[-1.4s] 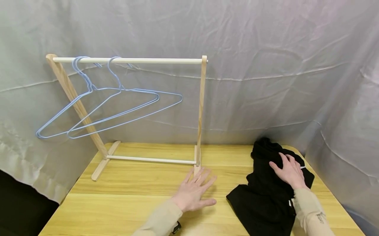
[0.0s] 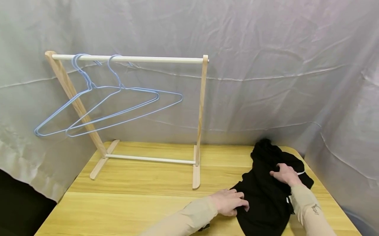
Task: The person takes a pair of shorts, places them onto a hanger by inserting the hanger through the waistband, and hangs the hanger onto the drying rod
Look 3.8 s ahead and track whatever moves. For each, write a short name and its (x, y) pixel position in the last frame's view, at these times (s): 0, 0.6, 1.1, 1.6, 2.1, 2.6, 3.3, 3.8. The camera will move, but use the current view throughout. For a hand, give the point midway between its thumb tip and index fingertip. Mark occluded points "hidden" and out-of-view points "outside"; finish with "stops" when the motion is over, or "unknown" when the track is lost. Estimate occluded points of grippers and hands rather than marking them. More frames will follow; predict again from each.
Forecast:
black shorts with white drawstring: (268, 188) (254, 187) (226, 181) (216, 189) (218, 190) (218, 190) (222, 189) (222, 190)
left hand: (242, 211) (218, 189) (178, 164) (167, 181) (187, 170) (217, 177) (232, 186) (222, 185)
right hand: (275, 168) (268, 159) (257, 153) (233, 177) (248, 158) (249, 162) (241, 163) (238, 168)

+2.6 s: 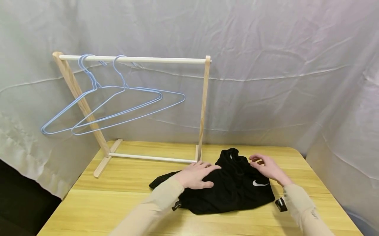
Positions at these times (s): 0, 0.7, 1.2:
left hand: (218, 176) (234, 185) (223, 184)
right hand: (250, 161) (242, 163) (239, 168)

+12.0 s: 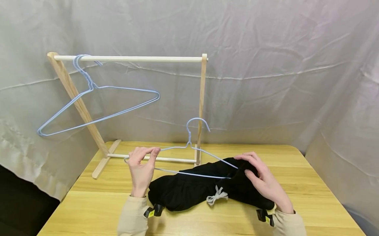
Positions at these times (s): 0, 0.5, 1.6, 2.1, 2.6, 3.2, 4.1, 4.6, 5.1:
light blue wire hanger: (188, 157) (194, 155) (216, 161) (219, 163) (226, 162) (244, 155) (249, 157) stops
left hand: (160, 149) (164, 150) (185, 156) (188, 158) (191, 156) (205, 174) (187, 187) (181, 178) (175, 162)
right hand: (241, 163) (245, 158) (238, 159) (235, 159) (236, 156) (256, 151) (260, 152) stops

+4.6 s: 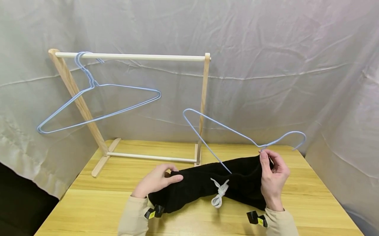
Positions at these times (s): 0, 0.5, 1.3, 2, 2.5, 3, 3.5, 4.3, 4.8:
black shorts with white drawstring: (213, 182) (212, 178) (211, 179) (212, 180) (212, 186) (212, 187) (212, 189) (210, 189) (208, 186)
light blue wire hanger: (250, 157) (248, 157) (240, 163) (240, 170) (236, 176) (223, 174) (221, 172) (215, 170) (210, 165)
left hand: (181, 177) (176, 161) (171, 158) (170, 162) (174, 167) (177, 165) (187, 164) (189, 164) (183, 159)
right hand: (262, 152) (260, 153) (252, 159) (249, 166) (242, 172) (229, 168) (226, 166) (228, 165) (234, 161)

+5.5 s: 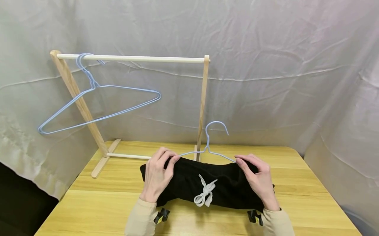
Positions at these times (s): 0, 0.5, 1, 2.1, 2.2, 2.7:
black shorts with white drawstring: (207, 184) (206, 184) (207, 185) (201, 184) (199, 183) hidden
light blue wire hanger: (206, 163) (206, 162) (205, 164) (186, 162) (184, 161) hidden
right hand: (238, 159) (239, 159) (238, 160) (219, 135) (216, 122) unknown

